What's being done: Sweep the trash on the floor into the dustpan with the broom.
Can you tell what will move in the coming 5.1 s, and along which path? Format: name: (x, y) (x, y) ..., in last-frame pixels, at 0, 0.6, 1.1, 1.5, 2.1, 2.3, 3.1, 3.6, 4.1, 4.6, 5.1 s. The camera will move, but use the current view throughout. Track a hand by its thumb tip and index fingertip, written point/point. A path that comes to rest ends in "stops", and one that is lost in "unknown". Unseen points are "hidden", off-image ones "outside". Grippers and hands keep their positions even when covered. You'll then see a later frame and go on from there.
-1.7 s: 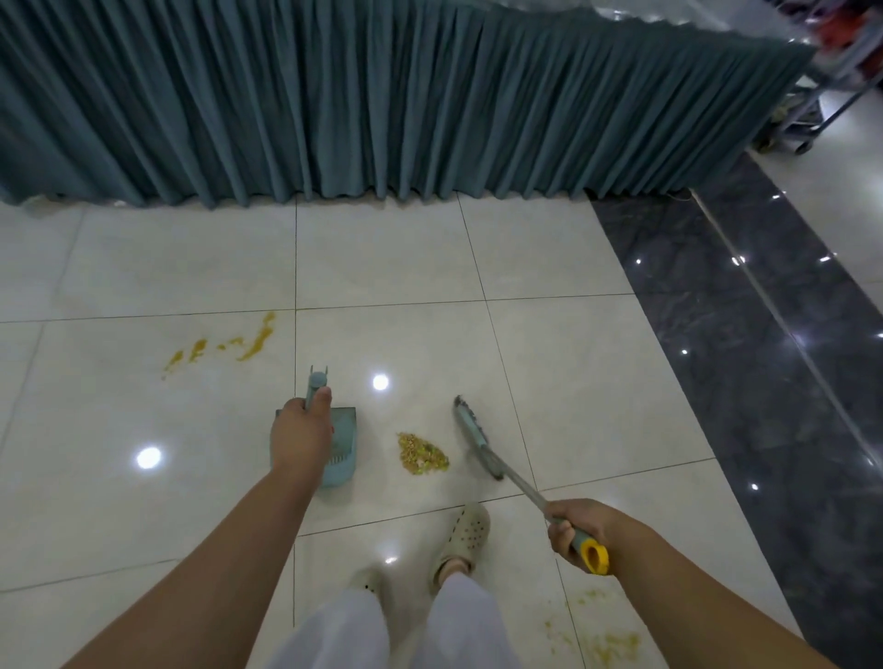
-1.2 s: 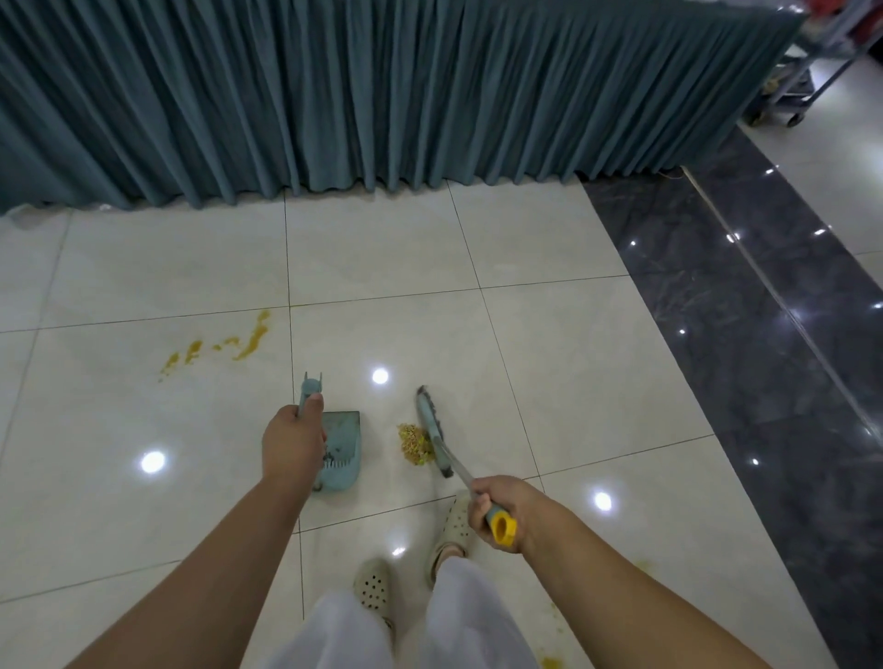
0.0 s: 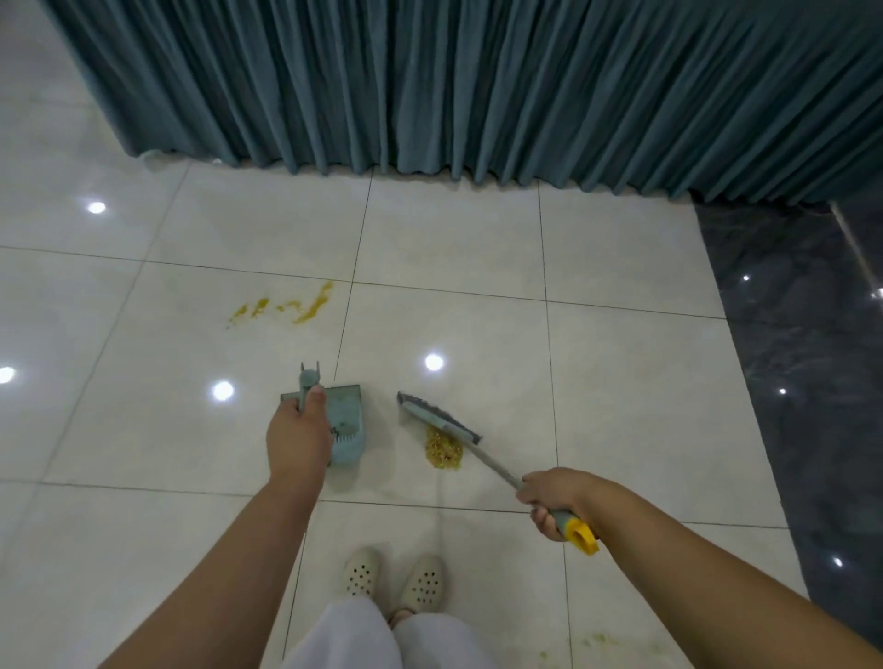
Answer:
teal broom with yellow handle tip: (486, 459) (391, 445) (311, 425) (365, 447) (399, 437) (409, 462) (479, 447) (445, 516) (425, 530) (372, 526) (348, 535)
teal long-handled dustpan: (339, 419) (259, 380) (169, 356) (194, 375) (282, 420) (303, 430) (309, 446) (308, 472) (285, 482) (279, 461) (267, 464)
left hand: (312, 385)/(321, 411) (239, 342)/(251, 371) (158, 322)/(160, 356) (187, 342)/(192, 372) (273, 388)/(268, 414) (302, 392)/(292, 418) (292, 398)/(286, 433) (285, 421)/(282, 446) (291, 442)/(259, 457) (284, 421)/(261, 428) (274, 423)/(243, 434)
right hand: (524, 503)/(516, 499) (425, 490)/(427, 491) (350, 445)/(338, 447) (416, 470)/(411, 474) (429, 471)/(433, 469) (441, 494)/(442, 492) (477, 479)/(476, 482) (456, 595)/(453, 578) (427, 612)/(443, 590) (365, 597)/(373, 582) (360, 638)/(372, 608)

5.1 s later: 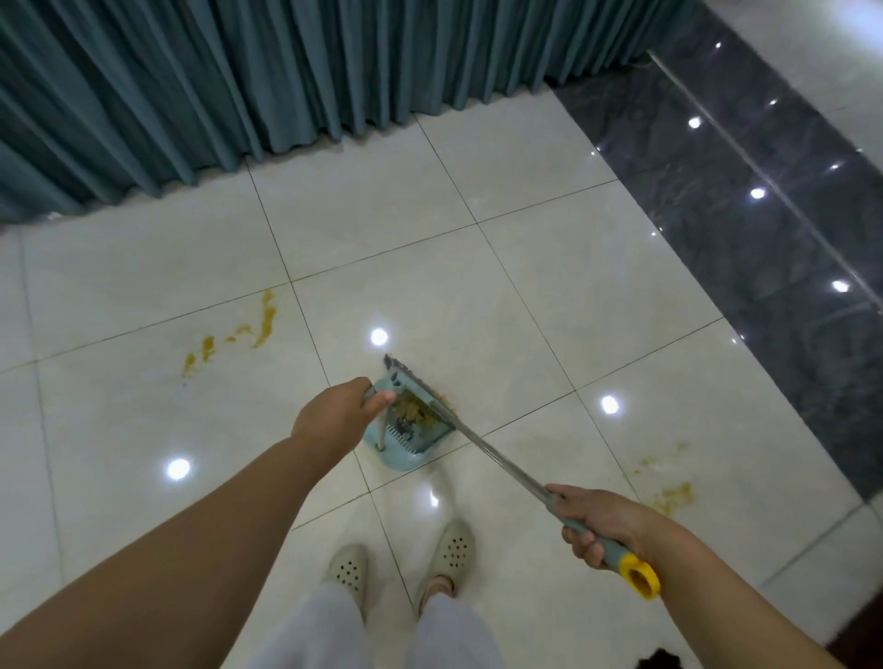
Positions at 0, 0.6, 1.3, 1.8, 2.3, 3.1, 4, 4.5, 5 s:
teal broom with yellow handle tip: (491, 451) (488, 433) (538, 477) (480, 513) (503, 508) (472, 511) (429, 515) (382, 590) (411, 572)
teal long-handled dustpan: (404, 425) (386, 437) (393, 455) (379, 476) (360, 485) (321, 496) (280, 525) (273, 576) (247, 619)
left hand: (389, 388)/(366, 413) (357, 413)/(332, 442) (376, 418)/(352, 440) (365, 432)/(339, 450) (339, 446)/(311, 466) (296, 449)/(272, 470) (246, 484)/(211, 520) (244, 523)/(209, 561) (184, 575)/(151, 615)
right hand: (557, 509)/(544, 490) (532, 477)/(526, 458) (604, 528)/(592, 512) (526, 561)/(515, 552) (540, 557)/(537, 565) (514, 557)/(520, 571) (459, 559)/(461, 570) (424, 636)/(427, 636) (429, 611)/(433, 620)

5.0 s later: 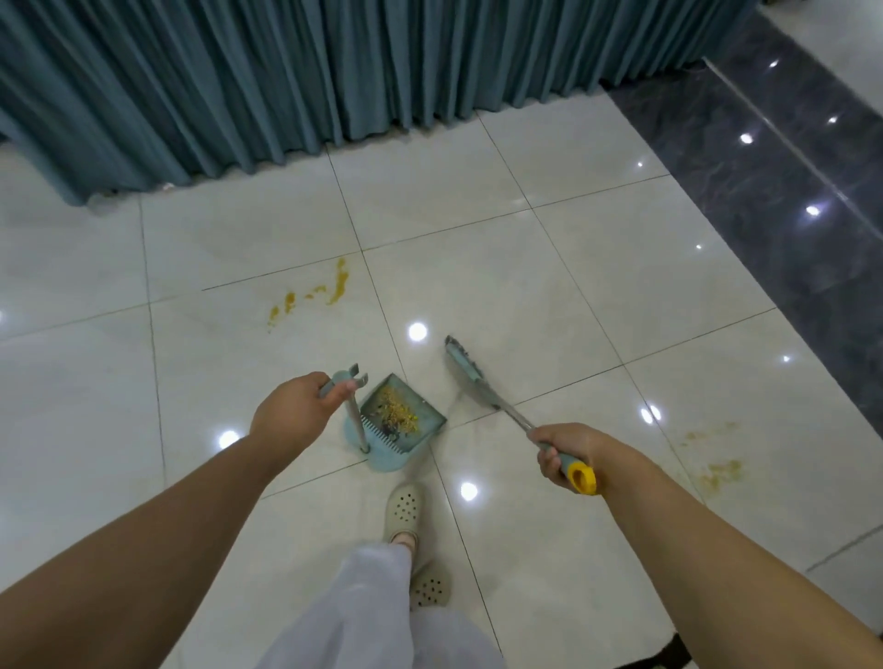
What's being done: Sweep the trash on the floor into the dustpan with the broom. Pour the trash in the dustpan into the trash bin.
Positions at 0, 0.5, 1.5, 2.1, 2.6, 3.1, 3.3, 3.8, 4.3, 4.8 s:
teal broom with yellow handle tip: (510, 411) (465, 449) (414, 450) (342, 460) (400, 483) (285, 525) (289, 537) outside outside outside
teal long-handled dustpan: (390, 421) (374, 441) (292, 439) (230, 439) (215, 439) (215, 454) (209, 470) (181, 577) outside outside
left hand: (351, 377)/(323, 408) (343, 386)/(318, 418) (253, 392)/(226, 413) (226, 390)/(188, 414) (193, 388)/(153, 406) (212, 397)/(187, 418) (212, 423)/(190, 452) (179, 561)/(137, 589) outside outside/(41, 633)
right hand: (526, 440)/(529, 448) (510, 474)/(507, 473) (424, 485)/(425, 488) (369, 511)/(371, 503) (408, 514)/(408, 521) (301, 587)/(307, 587) (299, 609)/(306, 603) outside outside outside

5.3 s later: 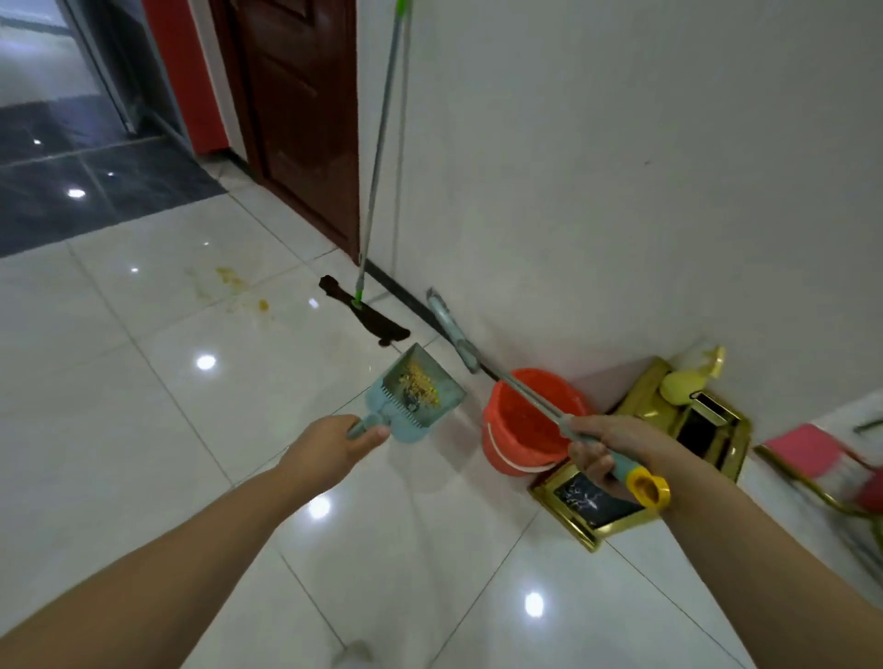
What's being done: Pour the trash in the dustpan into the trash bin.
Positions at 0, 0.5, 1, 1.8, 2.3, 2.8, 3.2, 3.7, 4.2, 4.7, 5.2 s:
teal broom with yellow handle tip: (521, 390) (720, 459) (833, 529) (860, 576) (863, 560) (855, 566) (836, 552) (693, 497) (476, 446) (356, 438) (358, 442)
teal long-handled dustpan: (411, 395) (550, 407) (620, 441) (624, 463) (628, 463) (635, 458) (626, 466) (547, 464) (409, 488) (336, 489) (336, 494)
left hand: (387, 424)/(355, 451) (530, 483)/(492, 487) (611, 558)/(576, 530) (568, 606)/(543, 556) (578, 624)/(551, 573) (586, 624)/(557, 568) (618, 590)/(571, 551) (529, 447)/(516, 501) (391, 456)/(403, 505) (368, 467)/(381, 500) (363, 465)/(386, 499)
right hand: (559, 426)/(562, 435) (751, 523)/(749, 533) (854, 590)/(869, 614) (881, 628)/outside outside (881, 623)/outside (864, 615)/(867, 630) (734, 546)/(735, 551) (519, 448)/(516, 450) (405, 440)/(400, 449) (395, 449)/(399, 462)

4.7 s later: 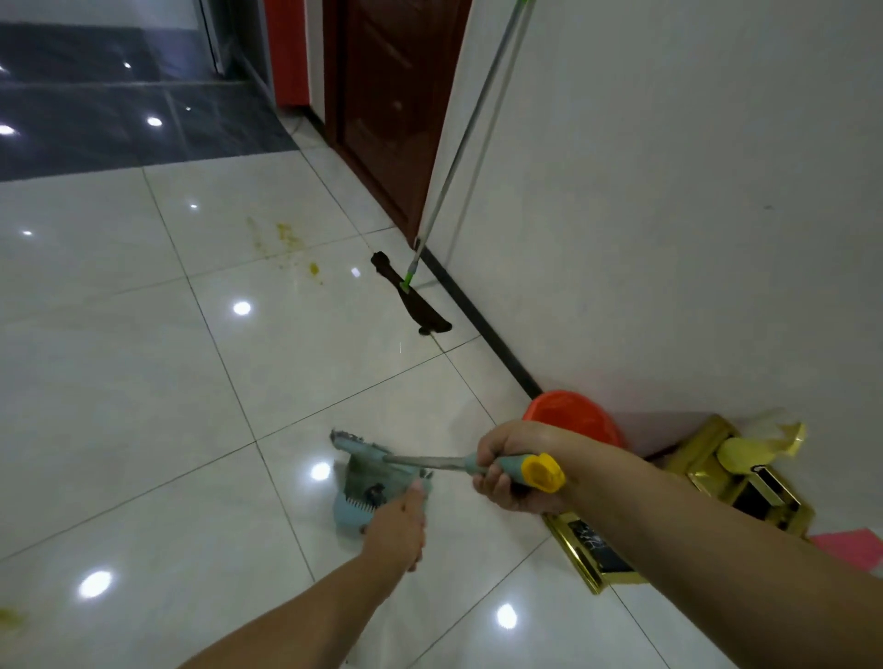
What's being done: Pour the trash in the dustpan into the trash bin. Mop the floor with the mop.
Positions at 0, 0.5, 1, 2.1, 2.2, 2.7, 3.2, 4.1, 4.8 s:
teal broom with yellow handle tip: (433, 462) (432, 465) (439, 458) (573, 516) (613, 517) (799, 538) (834, 553) (765, 525) (765, 525)
teal long-handled dustpan: (378, 492) (373, 491) (377, 487) (448, 494) (473, 500) (611, 536) (645, 549) (503, 535) (503, 535)
left hand: (419, 480)/(427, 519) (411, 474)/(428, 516) (419, 497)/(440, 540) (527, 530)/(526, 542) (551, 529)/(552, 542) (675, 532)/(686, 541) (708, 537)/(717, 551) (650, 382)/(683, 428) (407, 241)/(416, 248)
right hand: (479, 472)/(472, 481) (466, 479)/(467, 493) (487, 465)/(485, 477) (605, 525)/(581, 537) (637, 514)/(612, 531) (799, 500)/(765, 526) (837, 553)/(824, 522) (693, 496)/(689, 481) (501, 263)/(496, 249)

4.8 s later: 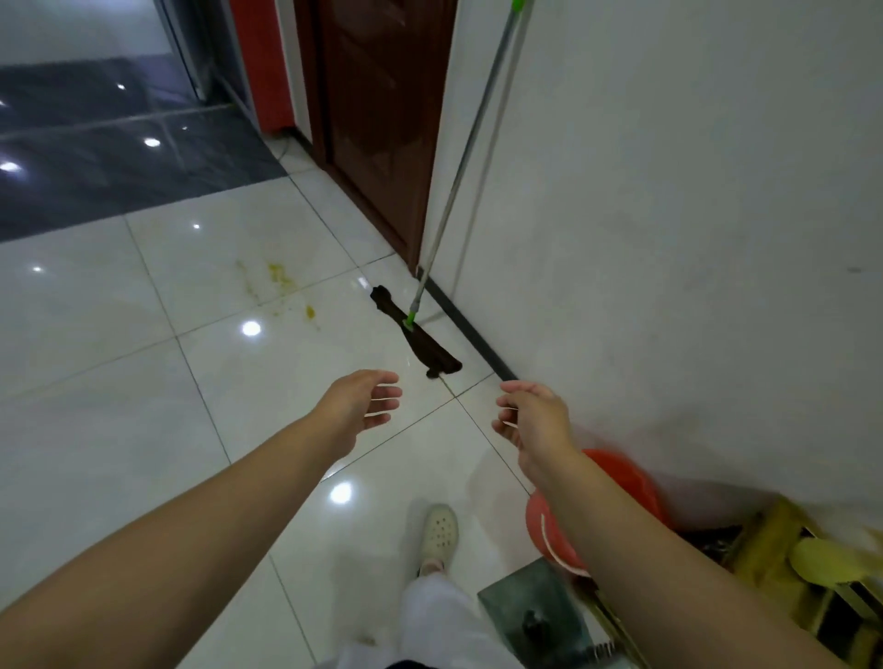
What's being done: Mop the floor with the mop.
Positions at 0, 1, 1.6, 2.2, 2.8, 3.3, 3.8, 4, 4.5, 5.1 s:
flat mop with green grip and dark cloth: (465, 159) (465, 159) (495, 178) (504, 187) (517, 178) (507, 187) (476, 288) (466, 343) (460, 431) (426, 475)
left hand: (384, 378)/(397, 384) (370, 182)/(381, 180) (347, 127)/(355, 122) (361, 142)/(368, 137) (396, 180)/(406, 177) (344, 207)/(354, 205) (284, 285)/(291, 282) (298, 322)/(303, 319) (388, 428)/(396, 428) (441, 493)/(445, 494)
right hand: (508, 402)/(501, 387) (469, 161)/(456, 153) (461, 91)/(459, 88) (478, 99)/(476, 108) (518, 102)/(512, 106) (513, 123)/(514, 121) (454, 235)/(455, 234) (447, 292)/(448, 296) (482, 432)/(480, 427) (450, 517)/(451, 522)

